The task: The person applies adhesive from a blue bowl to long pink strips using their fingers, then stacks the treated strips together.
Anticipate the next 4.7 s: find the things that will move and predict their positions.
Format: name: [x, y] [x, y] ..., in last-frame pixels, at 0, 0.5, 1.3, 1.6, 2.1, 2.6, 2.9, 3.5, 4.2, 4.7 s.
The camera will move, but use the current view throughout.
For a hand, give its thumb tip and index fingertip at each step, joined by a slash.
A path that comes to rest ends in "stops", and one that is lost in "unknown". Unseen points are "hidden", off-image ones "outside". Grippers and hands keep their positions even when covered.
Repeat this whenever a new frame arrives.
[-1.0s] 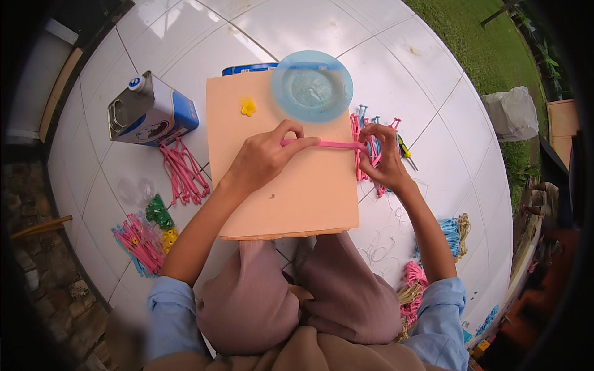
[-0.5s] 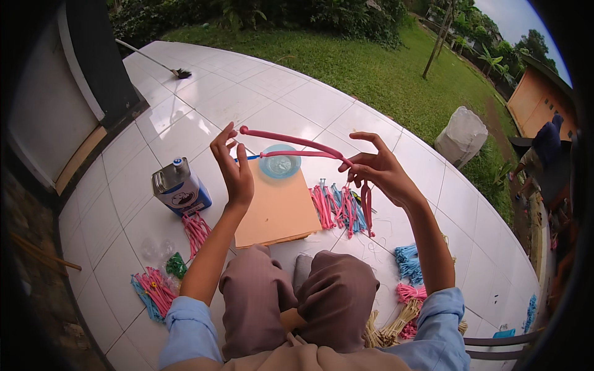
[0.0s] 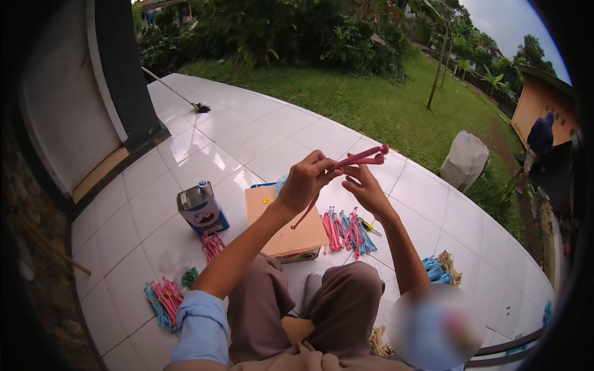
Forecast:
bunch of long pink strips: [336, 167] [350, 201] [314, 215] [314, 213] [312, 211] [310, 214] [312, 215] [307, 218] [316, 190] [182, 195]
left hand: [336, 175]/[337, 171] [316, 180]/[320, 176] [285, 223]/[289, 218] [285, 222]/[289, 217] [287, 222]/[291, 217] [287, 221]/[291, 218] [286, 221]/[291, 217] [286, 221]/[290, 217] [262, 193]/[247, 188] [188, 185]/[187, 186]
right hand: [338, 177]/[345, 155] [364, 197]/[381, 174] [319, 210]/[332, 185] [318, 209]/[330, 185] [319, 209]/[312, 184] [319, 211]/[301, 196] [324, 220]/[309, 209] [324, 219]/[312, 216] [316, 185]/[332, 162] [214, 198]/[223, 183]

